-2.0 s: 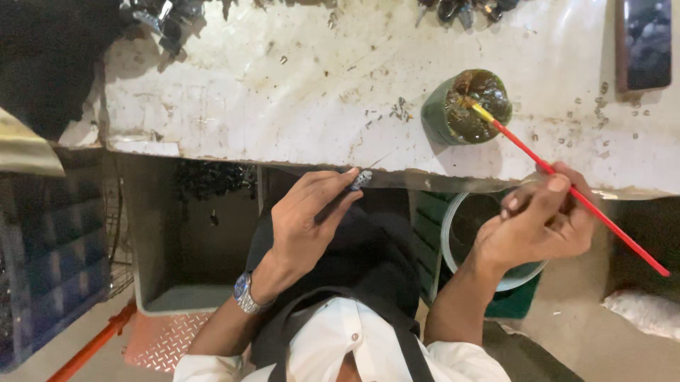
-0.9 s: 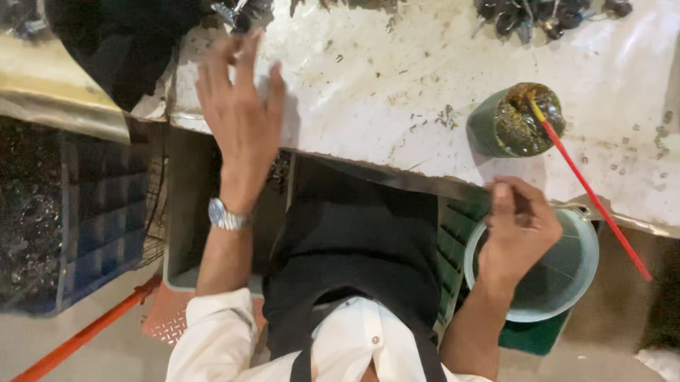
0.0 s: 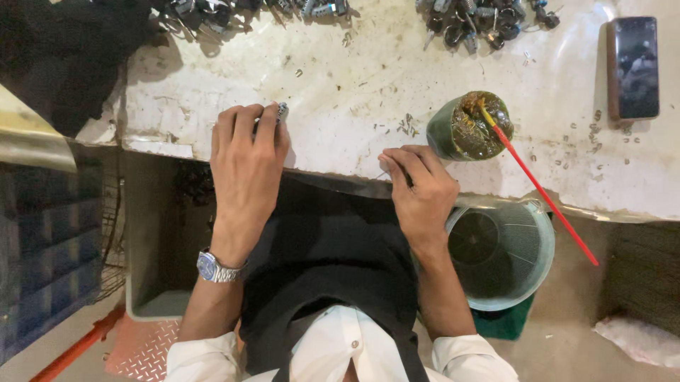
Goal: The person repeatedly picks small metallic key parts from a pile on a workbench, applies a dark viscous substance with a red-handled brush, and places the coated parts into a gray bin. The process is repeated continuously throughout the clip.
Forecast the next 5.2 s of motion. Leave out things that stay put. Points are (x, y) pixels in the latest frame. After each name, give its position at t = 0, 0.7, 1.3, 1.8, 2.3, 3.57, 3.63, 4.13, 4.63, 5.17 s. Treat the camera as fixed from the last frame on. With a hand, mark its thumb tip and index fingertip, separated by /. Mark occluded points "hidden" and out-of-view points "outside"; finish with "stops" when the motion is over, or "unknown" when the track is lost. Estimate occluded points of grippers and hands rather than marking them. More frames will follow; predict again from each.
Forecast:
red-handled brush: (538, 185) (538, 185) (538, 185) (538, 185) (538, 185) (488, 183) (487, 185) (559, 181) (575, 123) (575, 123)
black cloth: (64, 58) (64, 58) (64, 58) (64, 58) (64, 58) (64, 58) (64, 58) (64, 58) (64, 58) outside
lock cylinder with key: (279, 112) (279, 126) (274, 155) (323, 193) hidden (369, 160) (370, 160) (335, 163) hidden hidden
left hand: (278, 130)/(272, 108) (275, 133)/(269, 120) (276, 159)/(273, 141) (315, 195)/(315, 177) (338, 196)/(339, 180) (370, 172)/(364, 149) (371, 173)/(364, 148) (323, 176)/(311, 157) (263, 110)/(248, 77) outside
right hand: (385, 158)/(390, 153) (392, 162)/(399, 156) (400, 162)/(406, 152) (370, 198)/(379, 182) (374, 204)/(375, 185) (493, 200)/(490, 192) (490, 198)/(488, 191) (562, 193)/(564, 192) (494, 135)/(480, 135) (391, 145)/(389, 134)

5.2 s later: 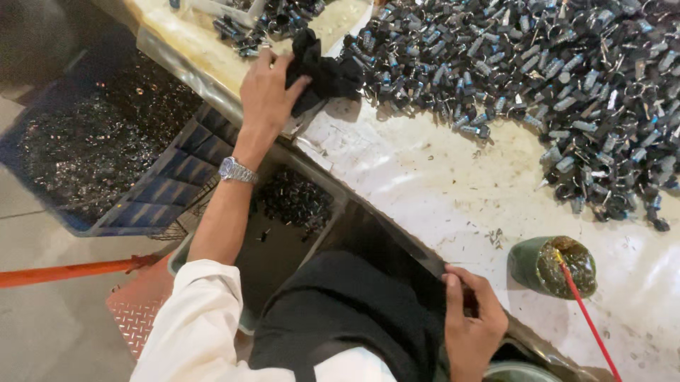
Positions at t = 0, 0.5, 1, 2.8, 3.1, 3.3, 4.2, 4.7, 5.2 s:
black cloth: (317, 74) (397, 213) (430, 197) (282, 60) stops
heap of keyed lock cylinders: hidden hidden hidden hidden (437, 94) (424, 101) (391, 79) (393, 76) (405, 90)
left hand: (308, 72)/(285, 48) (370, 220)/(366, 176) (391, 303)/(391, 223) unknown
right hand: (454, 276)/(456, 268) (398, 212)/(428, 176) (429, 211)/(450, 171) (446, 261)/(477, 234) (453, 252)/(484, 229) (458, 253)/(488, 230) (474, 251)/(484, 245) (474, 251)/(476, 247) (483, 261)/(488, 262)

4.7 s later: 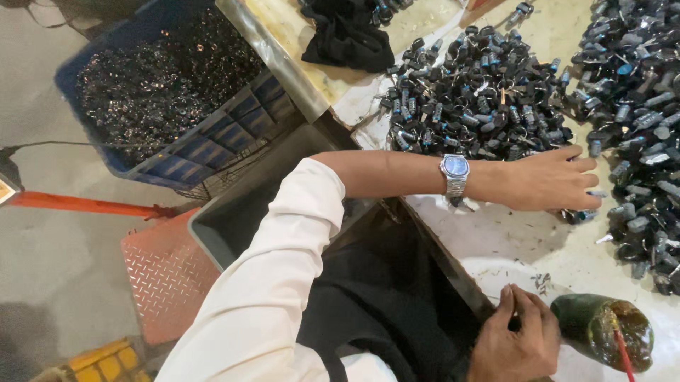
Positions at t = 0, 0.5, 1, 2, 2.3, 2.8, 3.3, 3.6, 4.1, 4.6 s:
red-handled brush: (627, 363) (627, 363) (627, 363) (627, 363) (627, 363) (627, 363) (627, 363) (627, 363) (627, 363) outside
heap of keyed lock cylinders: (478, 101) (493, 121) (524, 167) stops
lock cylinder with key: hidden hidden hidden hidden hidden (493, 330) (477, 332) (476, 334) (481, 337) (485, 307)
left hand: (577, 213)/(608, 207) (539, 213)/(565, 215) (488, 319)/(506, 315) (537, 260)/(541, 246) (526, 230)/(540, 217) (482, 337)/(504, 318) (466, 329)/(476, 333) (463, 334)/(471, 332) (471, 342)/(484, 329) (471, 315)/(493, 301)
right hand: (509, 297)/(513, 295) (520, 311)/(525, 314) (487, 337)/(499, 335) (510, 364)/(520, 365) (506, 364)/(519, 366) (492, 344)/(508, 347) (486, 342)/(502, 347) (485, 347)/(500, 352) (481, 349)/(499, 354) outside

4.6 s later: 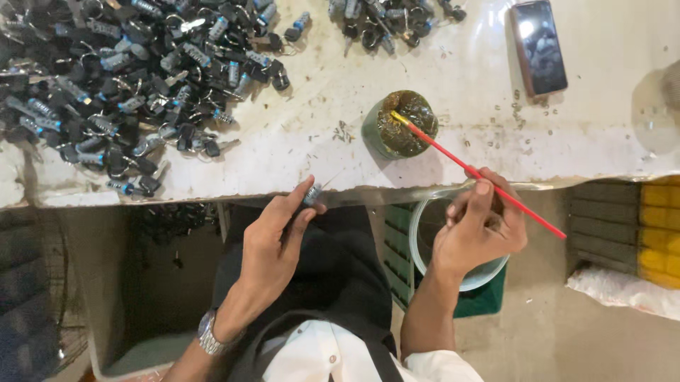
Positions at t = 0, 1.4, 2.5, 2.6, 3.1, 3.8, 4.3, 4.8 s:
red-handled brush: (477, 175) (471, 167) (471, 167) (471, 167) (471, 167) (471, 167) (471, 167) (502, 188)
left hand: (309, 213)/(310, 185) (245, 187)/(247, 168) (182, 189)/(202, 158) (198, 154)/(212, 128) (202, 131)/(204, 101) (329, 215)/(317, 190) (328, 222)/(319, 197) (325, 208)/(314, 185)
right hand: (485, 183)/(486, 175) (330, 199)/(333, 176) (339, 209)/(340, 200) (345, 213)/(345, 206) (347, 204)/(348, 195) (348, 202)/(354, 195) (376, 195)/(385, 187) (515, 195)/(511, 188)

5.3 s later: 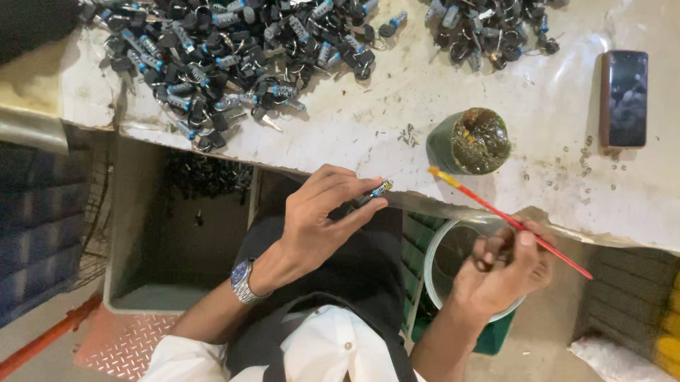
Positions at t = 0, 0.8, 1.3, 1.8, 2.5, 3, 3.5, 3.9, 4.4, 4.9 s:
red-handled brush: (510, 222) (537, 202) (537, 202) (537, 202) (537, 202) (537, 202) (589, 243) (474, 224) (477, 222) (537, 198)
lock cylinder with key: hidden hidden (336, 154) (344, 180) (358, 221) (381, 224) (355, 189) (363, 184) (365, 192) hidden
left hand: (378, 202)/(374, 179) (287, 107)/(296, 87) (333, 168)/(336, 141) (341, 195)/(338, 168) (357, 232)/(360, 212) (373, 238)/(376, 213) (354, 202)/(349, 179) (358, 200)/(351, 178) (363, 206)/(357, 185) (269, 151)/(266, 126)
right hand: (527, 235)/(528, 227) (366, 181)/(373, 153) (357, 187)/(367, 149) (358, 191)/(371, 156) (373, 228)/(380, 224) (430, 210)/(432, 200) (573, 241)/(579, 232) (488, 237)/(485, 227) (512, 235)/(508, 230) (488, 198)/(486, 192)

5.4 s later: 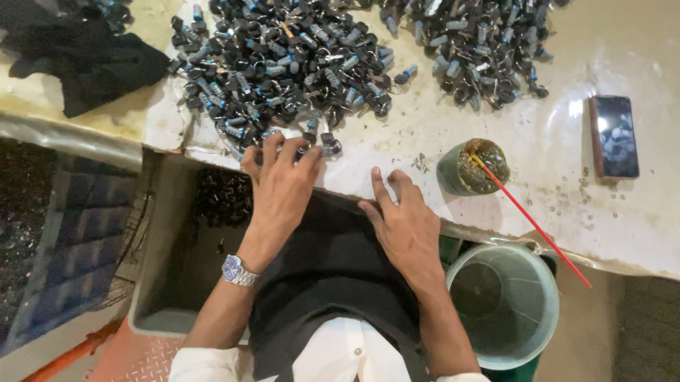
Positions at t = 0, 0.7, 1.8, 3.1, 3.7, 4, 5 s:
red-handled brush: (531, 221) (531, 221) (531, 221) (556, 240) (532, 223) stops
lock cylinder with key: hidden (392, 223) (383, 217) (302, 201) hidden hidden hidden
lock cylinder with key: hidden hidden hidden hidden (327, 146) (325, 180) (403, 234)
left hand: (320, 164)/(316, 150) (389, 232)/(390, 212) (384, 229)/(382, 207) (312, 212)/(310, 193) (321, 160)/(319, 142) (328, 192)/(322, 173) (384, 246)/(392, 230)
right hand: (364, 206)/(373, 172) (411, 239)/(412, 232) (498, 230)/(507, 220) (555, 241)/(555, 233) (390, 194)/(400, 173) (390, 188)/(401, 167) (406, 238)/(414, 221)

